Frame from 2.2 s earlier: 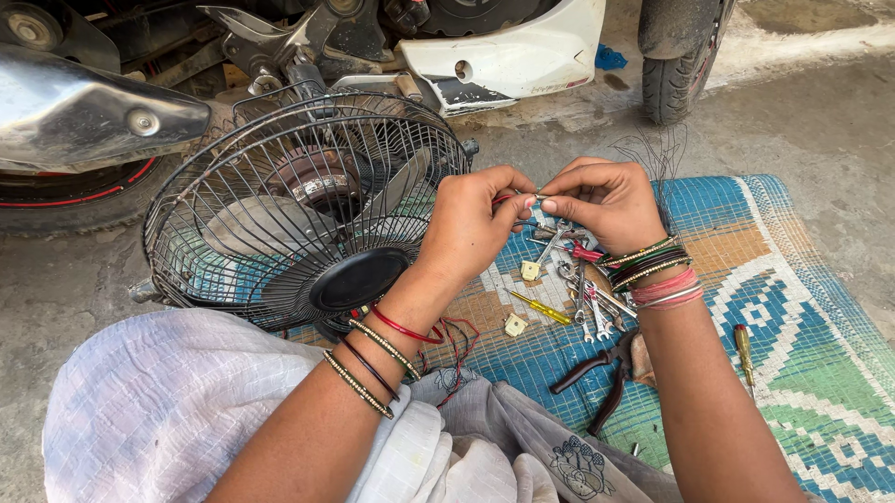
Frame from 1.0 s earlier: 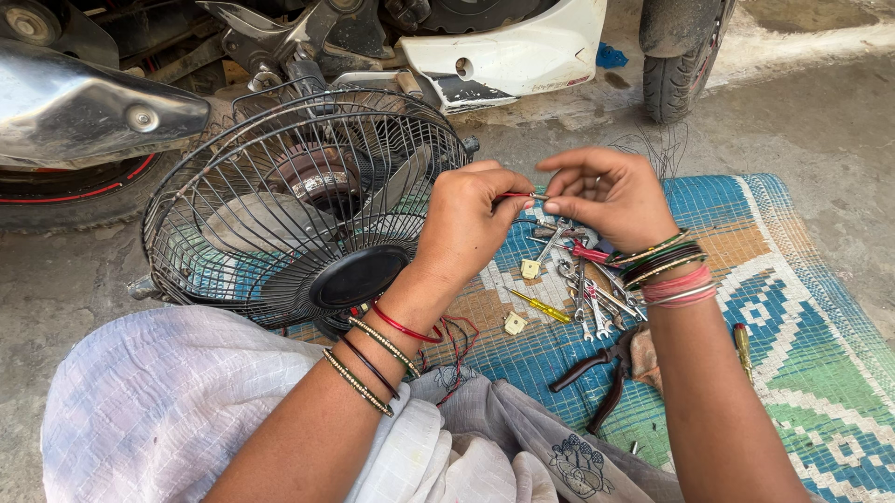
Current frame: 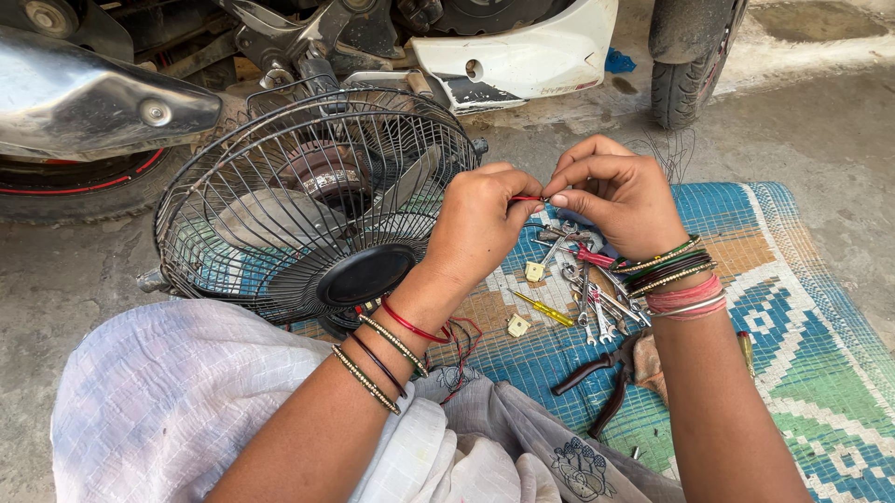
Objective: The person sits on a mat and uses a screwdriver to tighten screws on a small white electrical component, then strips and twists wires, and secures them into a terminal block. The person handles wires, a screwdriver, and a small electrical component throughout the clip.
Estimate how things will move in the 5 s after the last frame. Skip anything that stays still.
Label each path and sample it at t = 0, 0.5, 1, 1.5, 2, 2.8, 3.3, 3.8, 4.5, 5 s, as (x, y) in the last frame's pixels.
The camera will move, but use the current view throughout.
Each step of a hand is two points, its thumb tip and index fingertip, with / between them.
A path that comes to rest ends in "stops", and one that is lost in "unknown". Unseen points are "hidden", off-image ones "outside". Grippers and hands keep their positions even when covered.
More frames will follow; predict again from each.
bright yellow tester screwdriver: (544, 309) (544, 309) (544, 309) (544, 309) (544, 309) (595, 166) (663, 128) (672, 122) hidden hidden
right hand: (555, 202)/(551, 190) (548, 201)/(547, 187) (544, 201)/(547, 186) (547, 208)/(550, 187) (554, 300)/(554, 288) (612, 169)/(615, 146) (673, 114)/(688, 85) (687, 107)/(699, 75) (537, 335)/(536, 329) (526, 340)/(527, 337)

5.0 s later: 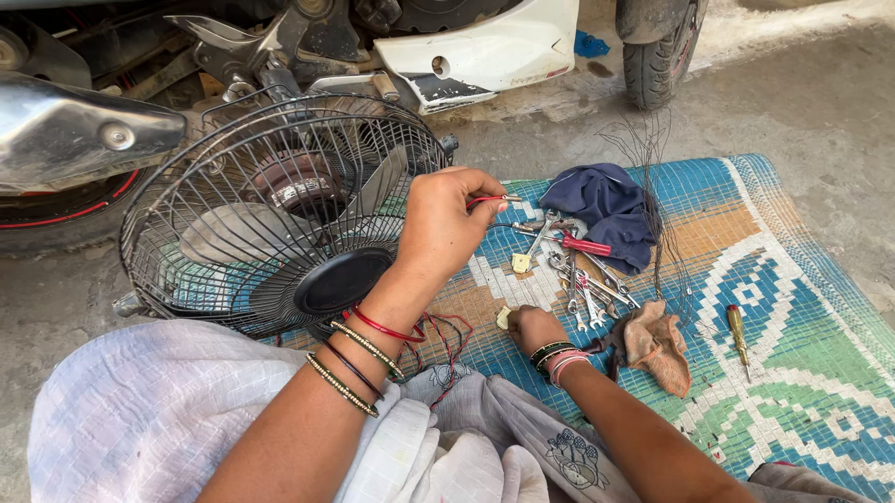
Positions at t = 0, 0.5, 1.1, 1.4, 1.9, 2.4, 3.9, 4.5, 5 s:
bright yellow tester screwdriver: hidden (564, 196) (556, 180) (549, 178) (553, 179) (559, 172) hidden (579, 157) (562, 169)
right hand: (514, 334)/(515, 331) (536, 205)/(532, 201) (516, 189)/(517, 175) (515, 185)/(517, 172) (515, 184)/(514, 171) (520, 176)/(523, 152) (483, 307)/(482, 305) (539, 157)/(540, 150) (519, 178)/(521, 166)

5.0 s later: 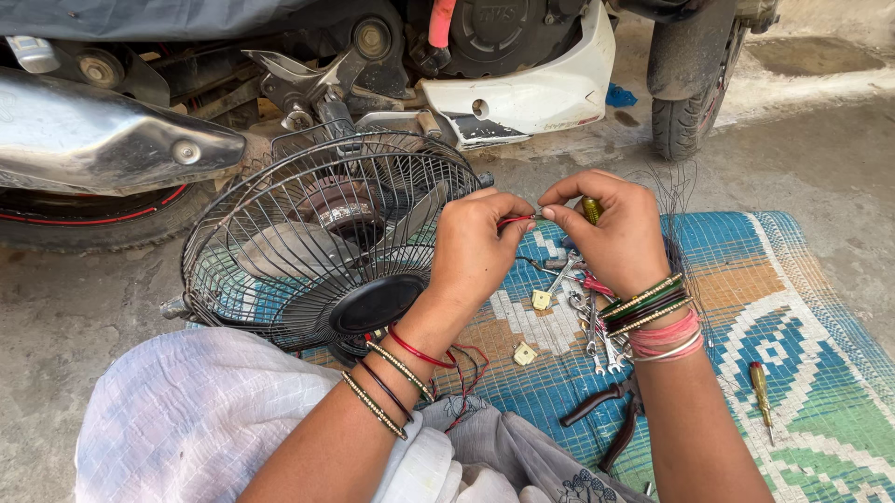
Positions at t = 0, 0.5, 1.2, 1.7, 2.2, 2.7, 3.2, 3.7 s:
bright yellow tester screwdriver: (592, 210) (589, 214) (579, 217) (579, 216) (587, 214) (589, 213) (592, 207) (602, 193)
right hand: (548, 214)/(550, 202) (543, 222)/(546, 208) (536, 224)/(542, 207) (532, 220)/(542, 210) (536, 218)/(550, 207) (592, 187)/(596, 140) (577, 188)/(593, 169) (618, 175)/(631, 159)

